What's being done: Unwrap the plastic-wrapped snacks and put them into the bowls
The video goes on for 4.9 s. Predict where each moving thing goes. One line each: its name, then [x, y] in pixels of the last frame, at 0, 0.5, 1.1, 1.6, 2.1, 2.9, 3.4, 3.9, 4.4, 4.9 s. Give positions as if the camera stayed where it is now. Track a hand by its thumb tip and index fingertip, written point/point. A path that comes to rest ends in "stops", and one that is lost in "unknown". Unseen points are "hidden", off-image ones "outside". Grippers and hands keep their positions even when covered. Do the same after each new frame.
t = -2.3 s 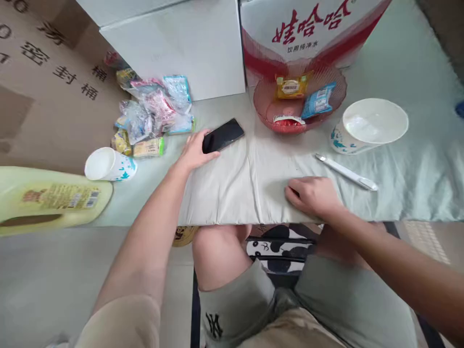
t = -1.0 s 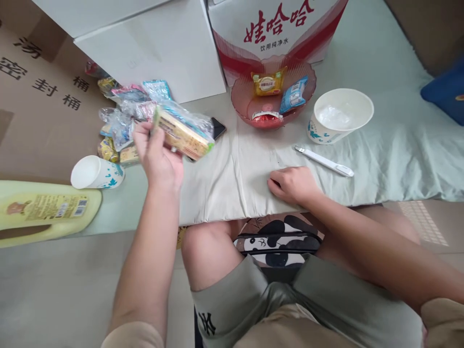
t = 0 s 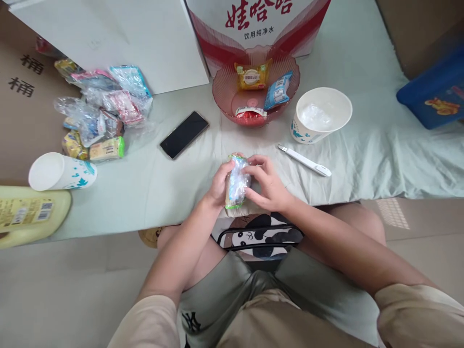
blue snack packet: [236, 182] [244, 170] [234, 155] [231, 153] [237, 156] [250, 181] [243, 176] [245, 161] stops
green-edged cracker packet: [230, 188] [236, 174] [226, 155] [223, 152] [229, 154] [235, 169] [239, 178] [240, 165] stops
clear plastic wrap: [239, 181] [244, 168] [235, 152] [236, 152] [241, 155] [250, 178] [231, 169] [240, 160] [235, 166] [234, 179]
white utility knife: [305, 160] [305, 160] [304, 165] [277, 174] [259, 170] [286, 160] [290, 163] stops
left hand: [235, 159]/[241, 159] [217, 152]/[240, 157] [237, 163]/[219, 139] [238, 161]/[218, 136] [242, 167]/[222, 140] [233, 168]/[226, 158] [217, 164]/[205, 144] [213, 162]/[210, 153] [193, 157]/[200, 171] [214, 163]/[201, 150]
right hand: [242, 190]/[239, 173] [253, 169]/[256, 152] [270, 160]/[270, 155] [267, 172]/[260, 168] [255, 171]/[255, 169] [277, 157]/[274, 153] [259, 175]/[253, 172] [277, 155]/[275, 141] [276, 180]/[275, 182] [266, 184]/[265, 187]

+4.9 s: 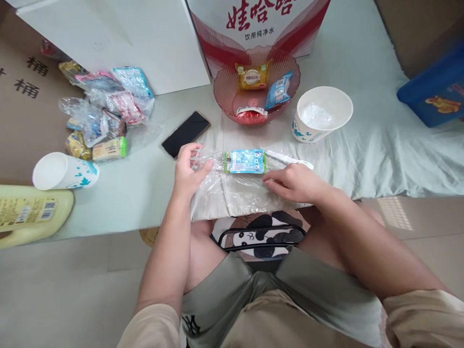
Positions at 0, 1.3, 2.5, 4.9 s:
green-edged cracker packet: [242, 166] [242, 172] [261, 166] [228, 95]
left hand: [215, 162]/[203, 149] [211, 154]/[223, 155] [230, 158]/[236, 161] [210, 148]/[212, 155]
right hand: [267, 182]/[267, 185] [263, 174]/[246, 162] [249, 180]/[246, 160] unknown

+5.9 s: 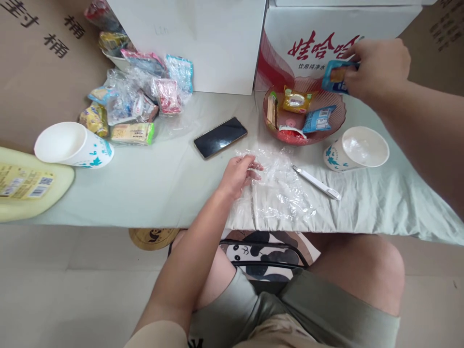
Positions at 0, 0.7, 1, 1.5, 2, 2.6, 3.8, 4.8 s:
clear plastic wrap: [279, 186] [274, 188] [271, 186] [261, 188] [256, 178] [261, 179] [288, 165] [290, 181]
left hand: [255, 155]/[256, 163] [255, 154]/[253, 161] [254, 154]/[254, 161] [252, 158]/[246, 158] [228, 149]/[224, 152] [262, 219]/[268, 203] [247, 180]/[252, 179] [265, 188]/[259, 187]

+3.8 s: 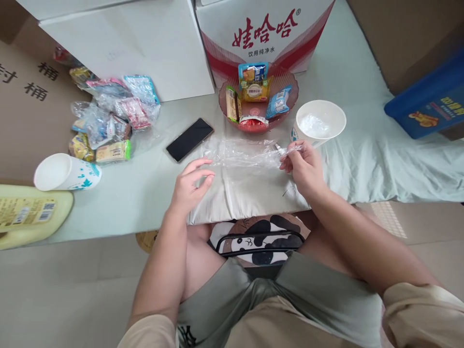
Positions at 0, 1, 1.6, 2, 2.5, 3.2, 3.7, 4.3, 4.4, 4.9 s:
clear plastic wrap: [245, 157] [247, 170] [235, 159] [239, 161] [241, 167] [237, 174] [230, 194] [240, 206] [237, 186] [239, 163]
left hand: [210, 178]/[215, 175] [220, 182]/[221, 182] [192, 165]/[192, 166] [193, 160]/[192, 169] [198, 173]/[197, 181] [209, 172]/[206, 158] [215, 178]/[212, 164] [183, 163]/[206, 149] [181, 159]/[212, 150] [225, 169]/[226, 165]
right hand: [285, 150]/[288, 149] [288, 144]/[291, 147] [283, 140]/[282, 148] [284, 140]/[283, 145] [280, 154]/[275, 142] [255, 185]/[245, 171] [260, 193]/[255, 183] [243, 190]/[246, 192] [247, 177]/[250, 179] [259, 171]/[248, 166]

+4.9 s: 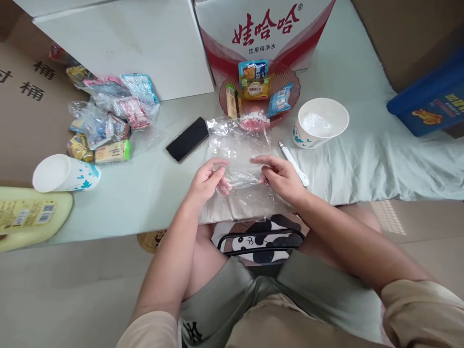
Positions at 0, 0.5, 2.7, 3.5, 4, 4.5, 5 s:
clear plastic wrap: [241, 162] [246, 189] [249, 165] [251, 179] [250, 184] [246, 173] [247, 169]
left hand: [227, 169]/[228, 165] [229, 170]/[226, 177] [247, 179]/[247, 168] [251, 181]/[246, 168] [243, 173]/[242, 171] [238, 170]/[236, 161] [247, 178]/[242, 169]
right hand: [261, 171]/[250, 165] [268, 162]/[259, 159] [254, 183]/[252, 180] [254, 177]/[257, 157] [253, 170]/[258, 173] [251, 175]/[258, 177] [254, 166]/[256, 170]

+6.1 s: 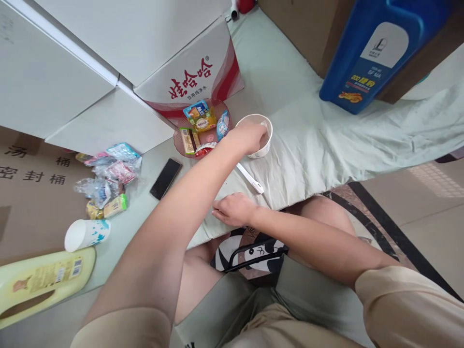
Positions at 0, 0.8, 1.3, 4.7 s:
left hand: [256, 147]/[260, 144] [175, 218]/[175, 223] [143, 245]/[145, 243] unknown
right hand: [211, 213]/[219, 212] [216, 212]/[223, 212] [220, 214]/[229, 212] unknown

